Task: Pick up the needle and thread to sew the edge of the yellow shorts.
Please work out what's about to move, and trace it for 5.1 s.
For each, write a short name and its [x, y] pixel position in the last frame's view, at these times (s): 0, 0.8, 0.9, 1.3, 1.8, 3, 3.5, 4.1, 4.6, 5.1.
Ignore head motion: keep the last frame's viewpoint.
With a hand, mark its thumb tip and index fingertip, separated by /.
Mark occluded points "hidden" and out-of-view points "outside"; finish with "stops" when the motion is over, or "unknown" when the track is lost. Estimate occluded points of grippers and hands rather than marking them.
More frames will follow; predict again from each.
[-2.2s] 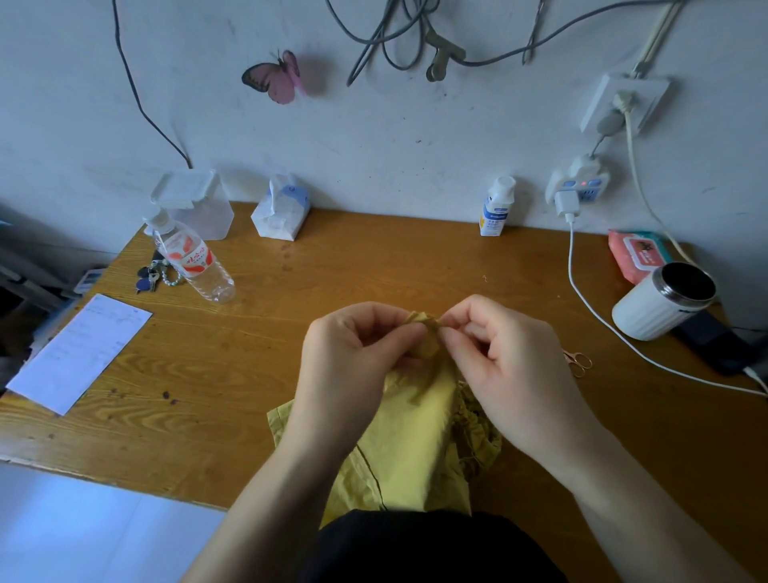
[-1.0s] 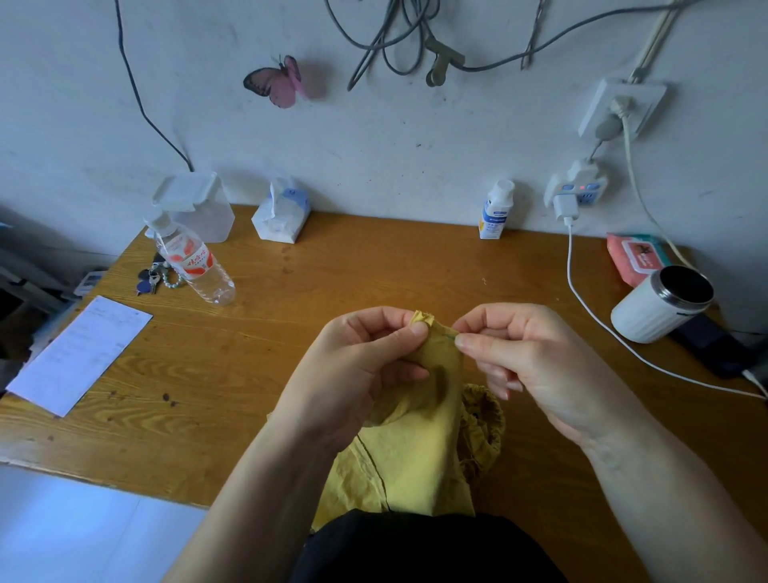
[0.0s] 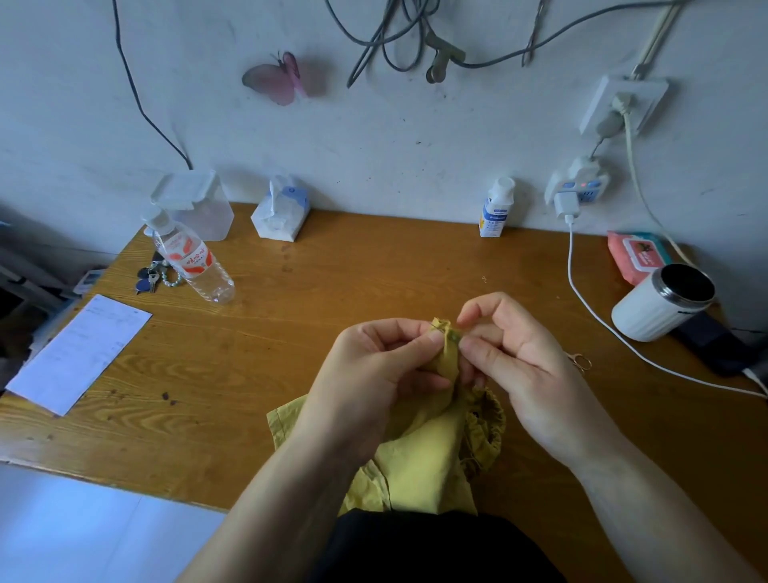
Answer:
yellow shorts: [419, 445] [416, 446] [417, 447] [416, 445] [421, 443] [400, 427] [395, 425] [408, 434] stops
sewing needle with green thread: [457, 333] [432, 333] [436, 331] [447, 317] [465, 315] [572, 272] [596, 274] [451, 316] [441, 324] [440, 332]
left hand: [448, 336]/[465, 347] [447, 345]/[454, 349] [449, 346]/[455, 351] [443, 335]/[449, 343] [455, 334]/[459, 338] [377, 303]/[374, 308] [364, 300]/[362, 305] [412, 320]/[421, 323] [417, 326]/[430, 325] [423, 328]/[437, 327]
right hand: [462, 341]/[452, 332] [440, 323]/[437, 322] [441, 315]/[441, 326] [453, 311]/[447, 324] [475, 311]/[463, 318] [562, 276]/[559, 285] [583, 279]/[583, 287] [462, 312]/[447, 321] [451, 325]/[438, 328] [443, 333]/[421, 337]

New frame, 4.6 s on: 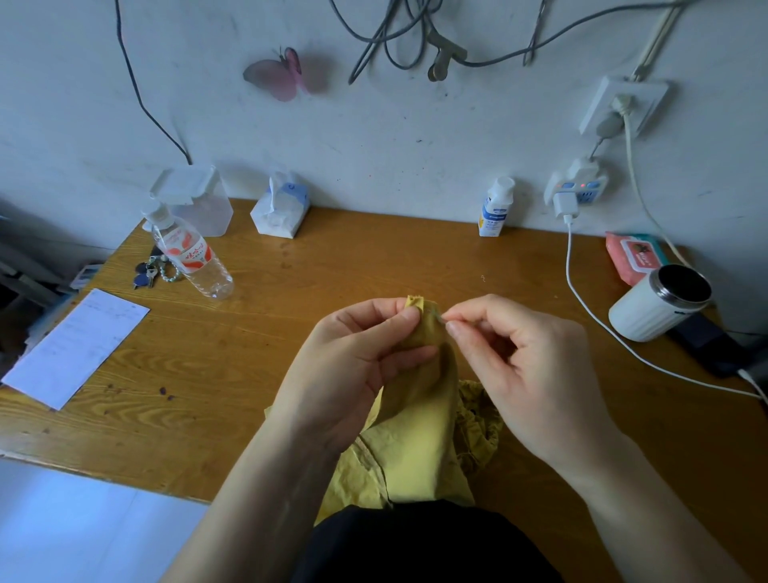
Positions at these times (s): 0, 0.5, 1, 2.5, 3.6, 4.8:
yellow shorts: [410, 429] [407, 430] [421, 434] [419, 438] [424, 439] [430, 445]
sewing needle with green thread: [442, 319] [440, 327] [449, 331] [460, 337] [474, 352] [474, 340]
left hand: [417, 320]/[430, 319] [423, 322]/[437, 321] [432, 331]/[449, 323] [436, 333]/[453, 346] [454, 347]/[467, 354] [477, 357]/[479, 354]
right hand: [451, 320]/[439, 322] [443, 328]/[421, 331] [443, 331]/[436, 339] [458, 341]/[449, 352] [475, 355]/[468, 364] [469, 342]/[458, 350]

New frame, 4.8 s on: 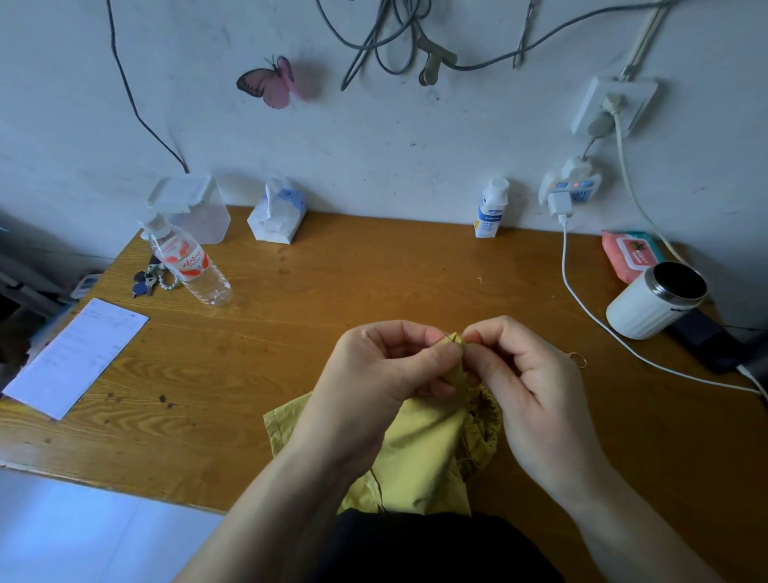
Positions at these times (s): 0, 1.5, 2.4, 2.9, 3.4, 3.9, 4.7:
yellow shorts: [420, 447] [412, 448] [393, 433] [393, 432] [391, 418] [387, 410] [393, 416]
sewing needle with green thread: [463, 343] [478, 300] [659, 180] [460, 300] [434, 323] [437, 314] [430, 305]
left hand: [465, 359]/[467, 356] [456, 379]/[456, 381] [407, 325]/[404, 323] [406, 319]/[413, 326] [367, 299]/[377, 300] [400, 311]/[394, 282] [413, 315]/[418, 299]
right hand: [459, 345]/[448, 353] [489, 284]/[472, 297] [642, 193]/[632, 208] [462, 300]/[465, 320] [425, 336]/[431, 354] [433, 335]/[429, 352] [436, 311]/[433, 312]

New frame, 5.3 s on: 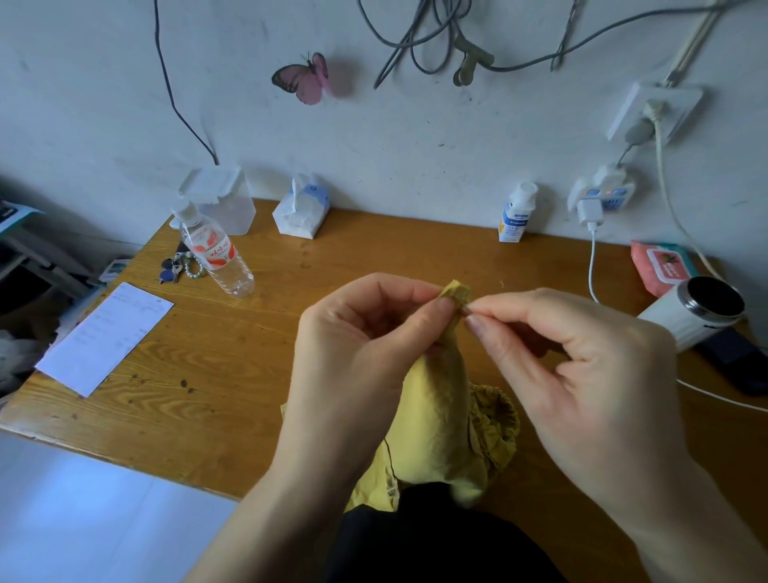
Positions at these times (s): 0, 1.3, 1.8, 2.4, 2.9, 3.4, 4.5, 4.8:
yellow shorts: [432, 418] [434, 423] [462, 427] [487, 426] [483, 432] [437, 437] [425, 433] [435, 443]
sewing needle with green thread: [467, 310] [471, 319] [482, 324] [502, 318] [503, 332] [479, 317] [472, 292] [481, 284]
left hand: [459, 311]/[462, 301] [463, 328]/[471, 317] [460, 319]/[462, 326] [476, 317]/[473, 325] [486, 335]/[485, 336] [474, 336]/[481, 328] [460, 325]/[468, 330] [476, 352]/[483, 354]
right hand: [481, 310]/[468, 311] [489, 351]/[454, 314] [486, 335]/[469, 330] [484, 340]/[499, 312] [506, 342]/[535, 321] [477, 312]/[462, 324] [464, 298]/[460, 314] [478, 296]/[487, 298]

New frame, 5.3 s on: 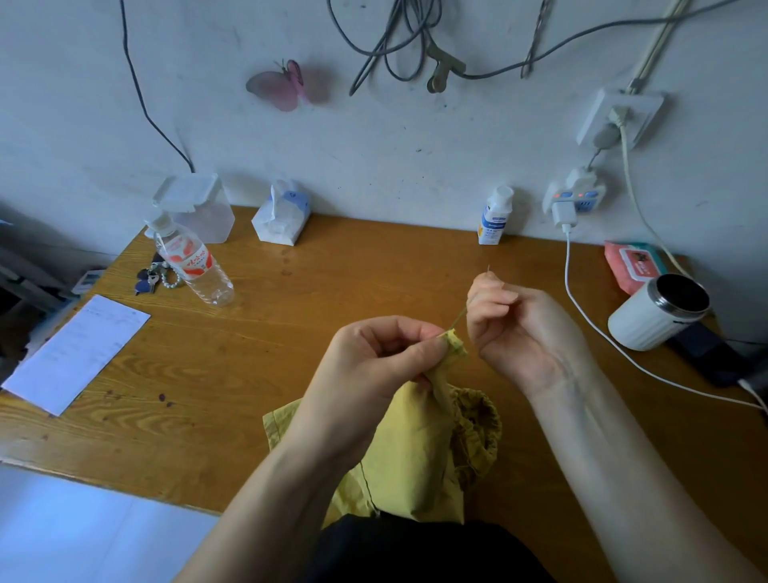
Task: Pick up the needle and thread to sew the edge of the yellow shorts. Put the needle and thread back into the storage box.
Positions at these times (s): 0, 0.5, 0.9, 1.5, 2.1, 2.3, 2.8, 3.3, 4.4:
yellow shorts: [410, 442] [406, 443] [398, 439] [377, 415] [390, 429] [377, 431] [374, 428] [376, 430] [379, 440]
sewing needle with green thread: [487, 273] [493, 290] [489, 279] [514, 262] [468, 348] [449, 363] [431, 384] [427, 380] [415, 409]
left hand: [450, 350]/[459, 349] [447, 352]/[456, 353] [438, 340]/[440, 341] [370, 244]/[374, 243] [400, 399]/[401, 393] [390, 410]/[401, 405] [395, 407]/[409, 396] [385, 379]/[385, 388] [387, 412]/[388, 417]
right hand: [474, 277]/[493, 279] [482, 292]/[490, 290] [480, 280]/[486, 285] [503, 266]/[510, 270] [464, 353]/[462, 354] [446, 373]/[436, 374] [409, 385]/[404, 388] [418, 383]/[415, 391] [414, 404]/[417, 420]

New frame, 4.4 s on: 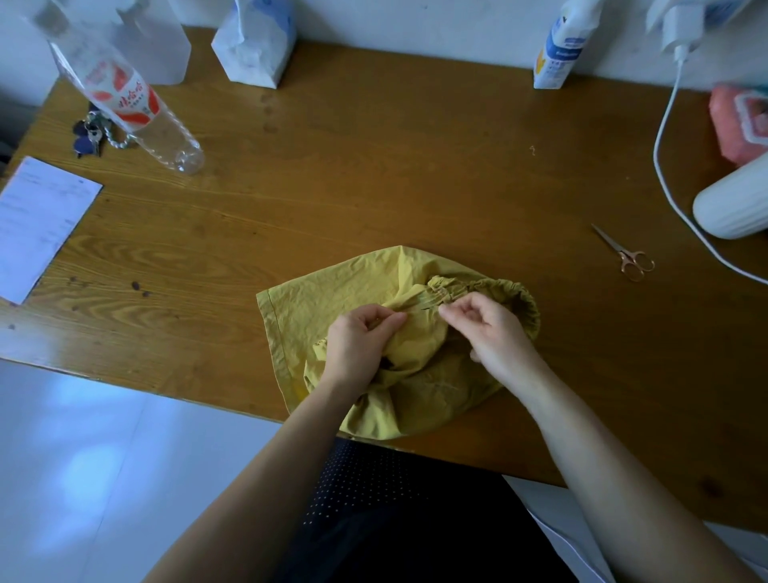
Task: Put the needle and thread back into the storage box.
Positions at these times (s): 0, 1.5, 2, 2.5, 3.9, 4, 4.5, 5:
sewing needle with green thread: [442, 308] [447, 313] [447, 320] [483, 311] [491, 292] [490, 292] [485, 289] [504, 284]
left hand: [406, 310]/[407, 317] [440, 310]/[448, 321] [430, 303]/[435, 315] [429, 311]/[434, 322] [424, 276]/[417, 293] [426, 284]/[411, 289] [432, 295]/[407, 280] [423, 294]/[403, 278]
right hand: [441, 302]/[443, 320] [459, 319]/[442, 302] [451, 326]/[440, 325] [491, 309]/[479, 310] [501, 292]/[491, 292] [500, 291]/[490, 292] [495, 288]/[484, 290] [513, 285]/[503, 287]

